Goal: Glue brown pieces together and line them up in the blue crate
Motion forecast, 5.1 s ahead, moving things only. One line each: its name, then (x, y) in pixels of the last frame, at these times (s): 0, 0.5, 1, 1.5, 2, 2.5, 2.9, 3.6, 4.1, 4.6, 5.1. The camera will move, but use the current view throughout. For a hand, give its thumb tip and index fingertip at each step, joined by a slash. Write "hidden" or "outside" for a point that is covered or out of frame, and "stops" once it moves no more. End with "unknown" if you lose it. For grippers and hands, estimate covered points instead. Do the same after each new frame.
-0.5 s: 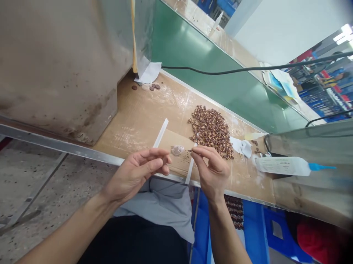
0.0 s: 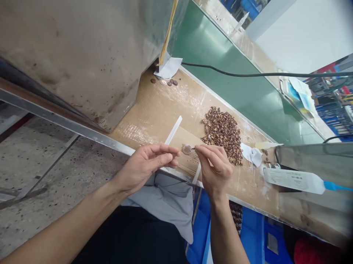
brown oval disc: hidden hidden hidden hidden (181, 157) (185, 160) (185, 159) (186, 159) (188, 159) (191, 160) (224, 160)
small bronze ornament: (193, 148) (193, 149) (193, 148) (193, 147) (206, 149) (193, 159) (191, 157) (188, 158) (191, 159) (193, 159) (224, 160)
left hand: (175, 156)/(179, 152) (175, 156)/(178, 151) (175, 156)/(179, 152) (176, 156)/(179, 151) (181, 158)/(184, 154) (185, 158)/(185, 157) (185, 158)/(184, 155) (186, 159)/(186, 155) (191, 158)/(190, 157) (191, 159)/(189, 157) (188, 155)/(190, 155)
right hand: (200, 151)/(194, 149) (200, 151)/(193, 149) (201, 151)/(194, 149) (200, 149)/(195, 146) (213, 153)/(212, 149) (197, 161)/(197, 158) (195, 161)/(195, 157) (194, 163)/(196, 160) (196, 165)/(196, 162) (196, 166)/(200, 162) (229, 164)/(226, 158)

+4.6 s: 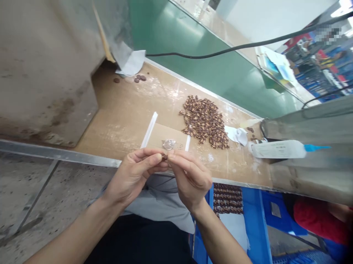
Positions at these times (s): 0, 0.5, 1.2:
brown oval disc: (164, 157) (206, 148) (204, 146)
small bronze ornament: (165, 156) (206, 148) (204, 146)
right hand: (172, 162)/(169, 159) (212, 151)/(208, 146) (209, 150)/(205, 146)

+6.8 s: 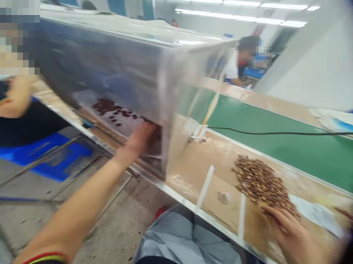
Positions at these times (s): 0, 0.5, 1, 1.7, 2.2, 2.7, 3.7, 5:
brown oval disc: hidden hidden hidden (235, 233) (226, 212) (219, 194) (218, 194) (223, 196)
small bronze ornament: hidden hidden (263, 213) (238, 232) (264, 212) (237, 196) (230, 195) (233, 194)
right hand: (267, 217)/(257, 209) (263, 214)/(255, 207) (264, 218)/(263, 211) (240, 232)/(238, 230) (271, 215)/(267, 211) (245, 198)/(239, 194) (239, 200)/(230, 195) (240, 198)/(235, 194)

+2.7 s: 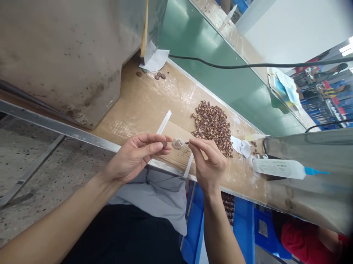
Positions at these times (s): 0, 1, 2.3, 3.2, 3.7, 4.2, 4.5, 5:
brown oval disc: (165, 144) (163, 143) (169, 145) (173, 150) (172, 150) (171, 150) (172, 149) (174, 150)
small bronze ornament: (187, 143) (179, 143) (183, 142) (185, 148) (178, 147) stops
left hand: (165, 145)/(166, 139) (164, 144)/(166, 138) (169, 146)/(171, 141) (172, 147)/(175, 146) (172, 145)/(174, 146) (173, 145)/(174, 145) (173, 145)/(174, 145) (175, 146)/(175, 146)
right hand: (195, 144)/(189, 141) (188, 147)/(179, 142) (190, 145)/(185, 141) (189, 150)/(190, 146) (183, 150)/(183, 145) (183, 149)/(181, 145) (183, 150)/(182, 145) (183, 152)/(182, 148)

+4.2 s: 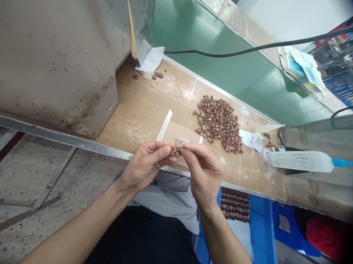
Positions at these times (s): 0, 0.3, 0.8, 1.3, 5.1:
brown oval disc: (173, 153) (174, 152) (176, 153) (178, 152) (249, 229)
small bronze ornament: (178, 150) (178, 150) (178, 152) (179, 151) (249, 229)
right hand: (185, 151)/(183, 147) (185, 152)/(183, 148) (185, 155)/(183, 151) (187, 155)/(182, 153) (257, 223)/(250, 223)

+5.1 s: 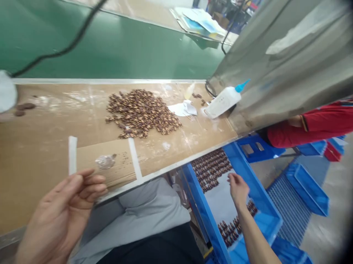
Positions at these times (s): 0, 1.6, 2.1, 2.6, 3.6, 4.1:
brown oval disc: hidden hidden hidden hidden (68, 228) (62, 220)
small bronze ornament: hidden hidden hidden (122, 181) (72, 223) (80, 209)

